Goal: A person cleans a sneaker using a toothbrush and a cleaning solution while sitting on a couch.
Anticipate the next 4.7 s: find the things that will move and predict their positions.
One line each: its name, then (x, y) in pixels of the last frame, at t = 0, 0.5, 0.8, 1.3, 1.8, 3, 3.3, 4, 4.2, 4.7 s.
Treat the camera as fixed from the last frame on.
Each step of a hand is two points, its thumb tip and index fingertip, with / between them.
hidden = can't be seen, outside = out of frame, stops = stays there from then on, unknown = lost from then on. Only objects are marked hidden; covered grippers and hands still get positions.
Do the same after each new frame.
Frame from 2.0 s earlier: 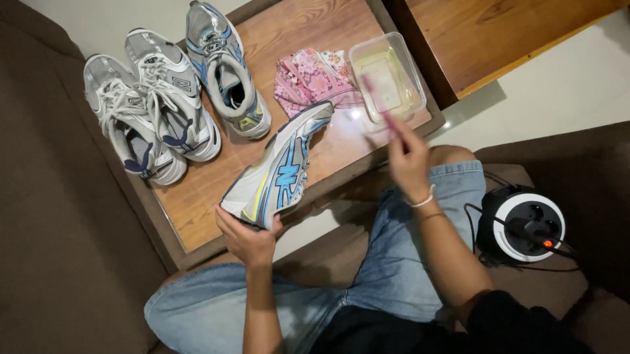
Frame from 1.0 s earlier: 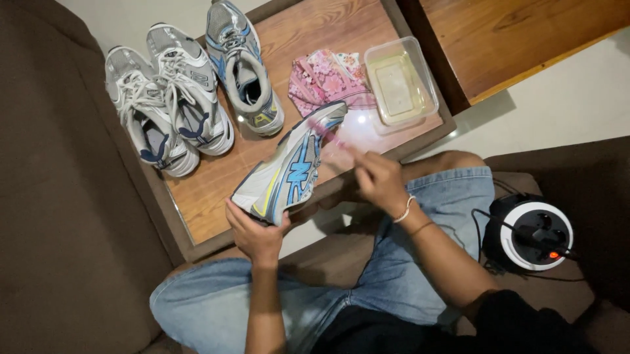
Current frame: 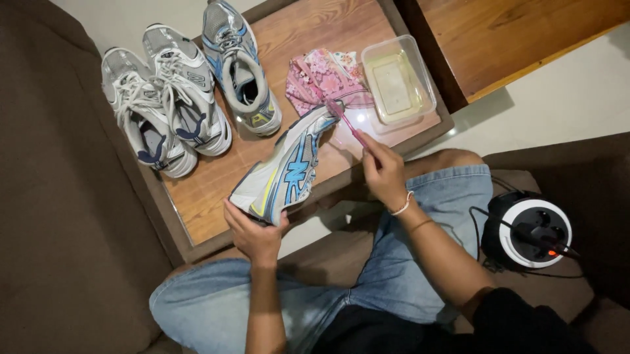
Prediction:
pink toothbrush: (353, 131) (348, 142) (347, 144) (328, 166) (316, 156) (325, 175) (319, 175) (334, 162) (406, 99) (411, 110)
right hand: (365, 152)/(356, 136) (362, 159)/(353, 147) (358, 161)/(350, 148) (343, 180)/(335, 175) (341, 179)/(323, 160) (342, 192)/(330, 181) (344, 194)/(328, 181) (357, 182)/(340, 169) (417, 126)/(408, 101) (419, 127)/(414, 108)

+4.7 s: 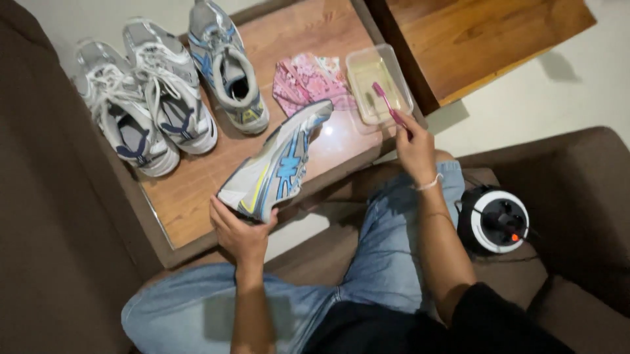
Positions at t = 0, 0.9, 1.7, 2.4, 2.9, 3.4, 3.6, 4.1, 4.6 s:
pink toothbrush: (392, 111) (315, 150) (289, 185) (277, 190) (397, 101) (392, 103) (375, 110) (338, 136) (331, 150)
right hand: (399, 127)/(394, 110) (336, 181)/(324, 167) (316, 200)/(298, 188) (298, 208)/(280, 193) (408, 126)/(399, 105) (402, 125)/(392, 104) (383, 137)/(378, 120) (349, 160)/(342, 144) (340, 167)/(334, 159)

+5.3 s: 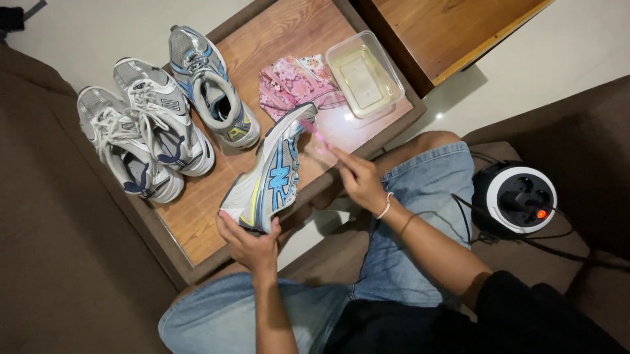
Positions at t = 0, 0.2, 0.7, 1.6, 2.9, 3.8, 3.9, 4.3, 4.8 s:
pink toothbrush: (326, 145) (329, 134) (331, 136) (325, 136) (316, 149) (308, 172) (305, 183) (286, 214) (280, 191)
right hand: (341, 167)/(328, 151) (343, 158)/(331, 139) (343, 156)/(334, 141) (342, 157)/(330, 144) (334, 164)/(327, 165) (330, 190)/(308, 175) (326, 196)/(305, 183) (312, 224)/(290, 217) (307, 206)/(284, 195)

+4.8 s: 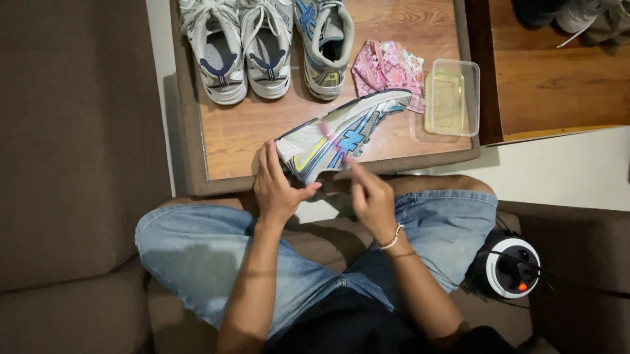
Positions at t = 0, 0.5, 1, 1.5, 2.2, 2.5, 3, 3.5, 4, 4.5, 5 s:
pink toothbrush: (343, 155) (338, 151) (341, 147) (466, 115) (462, 125) (395, 139) (377, 151) (398, 137) (379, 150) (389, 141) (407, 128)
right hand: (357, 182)/(346, 161) (351, 178)/(342, 155) (356, 176)/(346, 153) (465, 140)/(471, 118) (461, 146)/(464, 125) (400, 163)/(399, 153) (386, 172)/(380, 170) (403, 161)/(400, 144) (394, 175)/(386, 161) (396, 165)/(390, 156) (408, 156)/(407, 138)

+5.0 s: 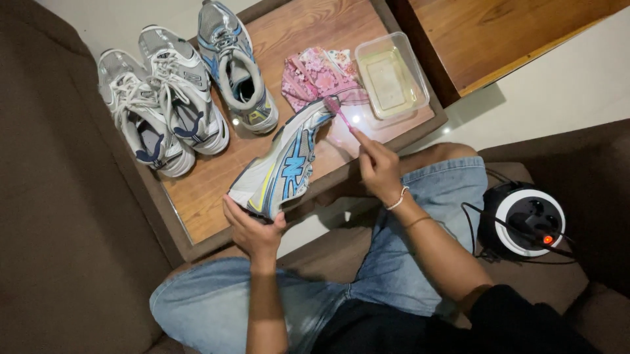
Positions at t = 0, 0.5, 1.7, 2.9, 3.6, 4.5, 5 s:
pink toothbrush: (348, 125) (314, 185) (311, 195) (314, 188) (327, 168) (326, 166) (331, 164)
right hand: (363, 151)/(352, 135) (343, 190)/(323, 187) (338, 204)/(316, 198) (338, 198)/(318, 188) (348, 184)/(331, 171) (346, 183)/(330, 170) (348, 176)/(334, 167)

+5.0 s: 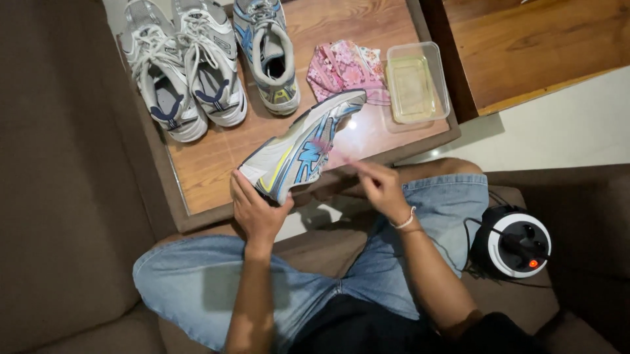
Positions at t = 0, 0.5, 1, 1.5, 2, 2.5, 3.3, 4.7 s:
pink toothbrush: (345, 159) (421, 106) (425, 107) (341, 160) (326, 156) (287, 185) (356, 145) (345, 146)
right hand: (359, 174)/(348, 162) (423, 130)/(424, 109) (427, 131)/(428, 108) (349, 178)/(342, 170) (340, 181)/(328, 161) (313, 203)/(294, 189) (364, 166)/(354, 150) (359, 169)/(346, 149)

